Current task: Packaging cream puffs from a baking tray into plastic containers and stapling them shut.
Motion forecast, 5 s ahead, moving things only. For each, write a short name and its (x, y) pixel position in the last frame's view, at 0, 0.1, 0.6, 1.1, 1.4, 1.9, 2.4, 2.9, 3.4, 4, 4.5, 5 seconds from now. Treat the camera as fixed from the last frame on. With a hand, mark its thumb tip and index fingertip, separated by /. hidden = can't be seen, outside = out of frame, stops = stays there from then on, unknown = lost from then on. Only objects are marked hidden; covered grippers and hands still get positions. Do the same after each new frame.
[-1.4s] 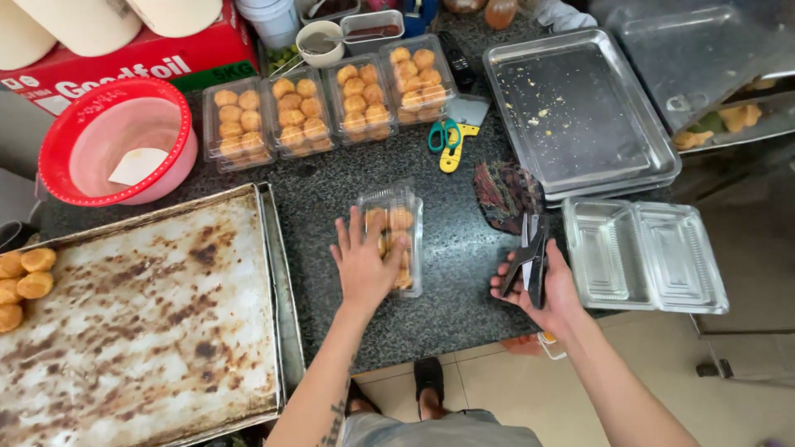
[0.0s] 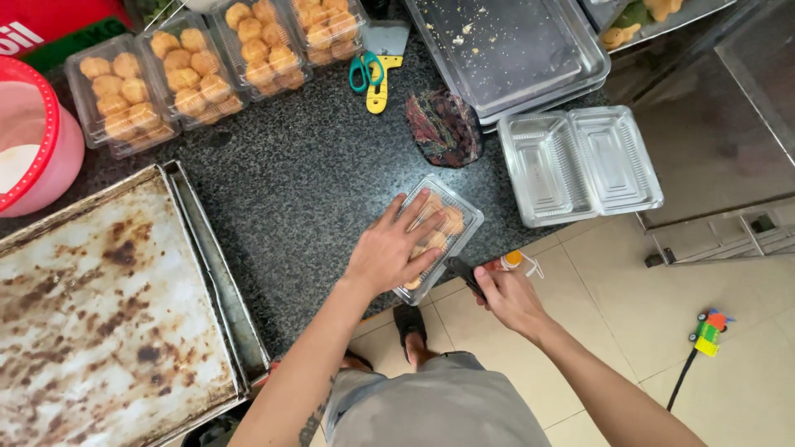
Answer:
clear plastic container of cream puffs: (430, 237) (430, 238) (431, 239) (382, 203) (383, 201) (406, 210) (406, 210) (407, 215) (377, 252) (380, 259) (383, 260) (376, 257)
black stapler: (470, 276) (469, 276) (465, 277) (481, 262) (473, 271) (453, 279) (449, 278) (465, 293) (489, 262) (473, 279) (465, 279) (455, 280)
left hand: (438, 253)/(442, 214) (439, 252)/(443, 215) (440, 252)/(442, 214) (367, 236)/(350, 230) (407, 253)/(413, 263) (424, 266)/(430, 275) (425, 266)/(431, 275) (410, 272)/(413, 281) (379, 217)/(376, 201) (441, 246)/(439, 242) (447, 256)/(443, 252) (441, 254)/(439, 253)
right hand: (478, 268)/(483, 301) (478, 270)/(485, 301) (473, 271)/(482, 302) (497, 247)/(478, 282) (484, 255)/(475, 290) (464, 271)/(470, 303) (460, 272)/(468, 304) (476, 278)/(481, 310) (500, 243)/(499, 282) (482, 272)/(492, 298) (473, 273)/(485, 297) (464, 275)/(477, 301)

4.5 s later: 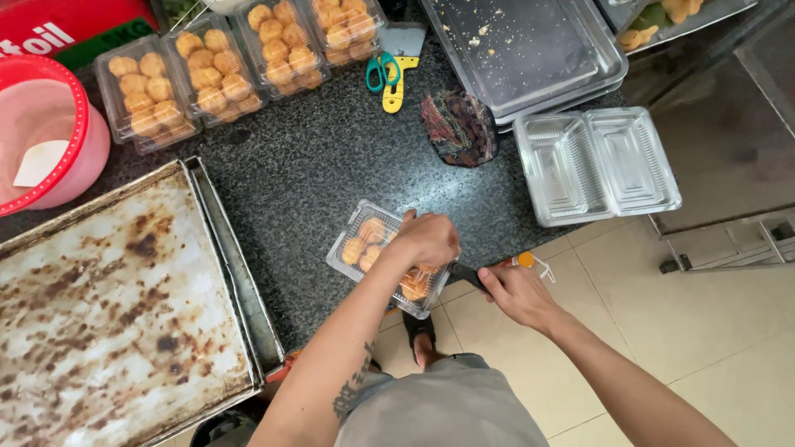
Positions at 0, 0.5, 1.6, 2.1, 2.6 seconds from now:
clear plastic container of cream puffs: (391, 257) (384, 255) (291, 217) (246, 171) (219, 178)
black stapler: (472, 277) (463, 278) (401, 206) (397, 213) (384, 236)
left hand: (454, 254)/(451, 250) (448, 252)/(446, 252) (333, 258)/(307, 213) (285, 211)/(262, 167) (357, 235)/(332, 184)
right hand: (480, 271)/(493, 296) (471, 274)/(484, 300) (406, 219)/(419, 193) (408, 204)/(416, 174) (329, 196)/(299, 201)

